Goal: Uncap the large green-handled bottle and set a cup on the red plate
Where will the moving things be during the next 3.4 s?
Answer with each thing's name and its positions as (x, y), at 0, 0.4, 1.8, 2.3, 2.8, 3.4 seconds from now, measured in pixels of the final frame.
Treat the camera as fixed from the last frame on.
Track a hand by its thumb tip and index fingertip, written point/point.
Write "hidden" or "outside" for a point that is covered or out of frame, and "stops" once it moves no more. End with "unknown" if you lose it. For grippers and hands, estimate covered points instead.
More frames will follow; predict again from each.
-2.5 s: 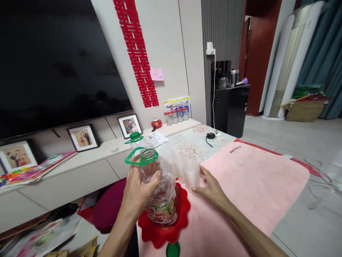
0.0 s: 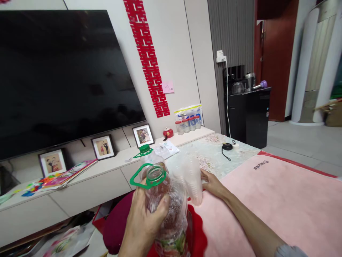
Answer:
large clear bottle with green handle: (167, 213) (169, 213) (227, 215) (246, 202) (244, 204) (242, 206)
left hand: (164, 194)/(158, 186) (165, 196)/(159, 176) (250, 212)/(224, 180) (272, 201)/(235, 173) unknown
right hand: (202, 186)/(195, 170) (211, 185)/(209, 170) unknown

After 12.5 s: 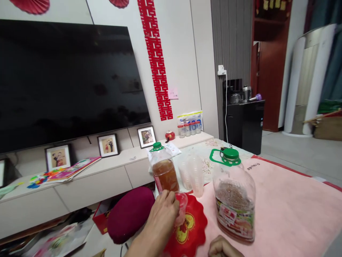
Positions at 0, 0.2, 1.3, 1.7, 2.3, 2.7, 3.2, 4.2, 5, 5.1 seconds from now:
large clear bottle with green handle: (234, 196) (234, 196) (234, 196) (234, 196) (234, 196) (234, 196) (234, 196) (232, 193) (231, 182) (230, 178)
green bottle cap: (231, 153) (231, 153) (235, 148) (232, 175) (227, 218) (222, 256) (222, 255) (222, 255) hidden hidden
single clear plastic cup: (180, 208) (180, 216) (179, 224) (177, 223) (174, 225) (176, 221) (178, 224) (178, 220) stops
left hand: (175, 206)/(177, 211) (176, 219)/(180, 220) (179, 229)/(182, 225) (181, 236)/(182, 220) (174, 232)/(178, 212) (178, 225)/(172, 200) (182, 234)/(167, 203) (213, 184)/(203, 161) (259, 201)/(266, 187) (242, 192)/(248, 176)

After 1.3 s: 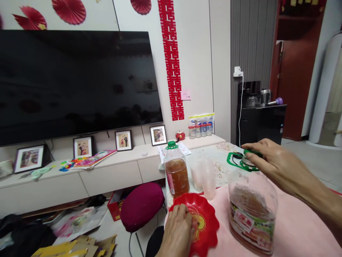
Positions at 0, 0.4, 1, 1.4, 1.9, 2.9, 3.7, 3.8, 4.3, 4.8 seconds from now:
large clear bottle with green handle: (252, 207) (252, 207) (252, 207) (252, 207) (252, 207) (250, 199) (248, 189) (247, 184) (252, 183) (254, 193)
green bottle cap: (253, 153) (249, 181) (242, 224) outside outside outside hidden hidden hidden hidden
left hand: (190, 228)/(193, 224) (192, 235)/(193, 220) (186, 230)/(190, 211) (190, 224)/(184, 199) (193, 233)/(180, 201) (229, 188)/(219, 164) (284, 210)/(292, 196) (263, 199)/(272, 183) (263, 202)/(269, 178) (258, 207)/(255, 184)

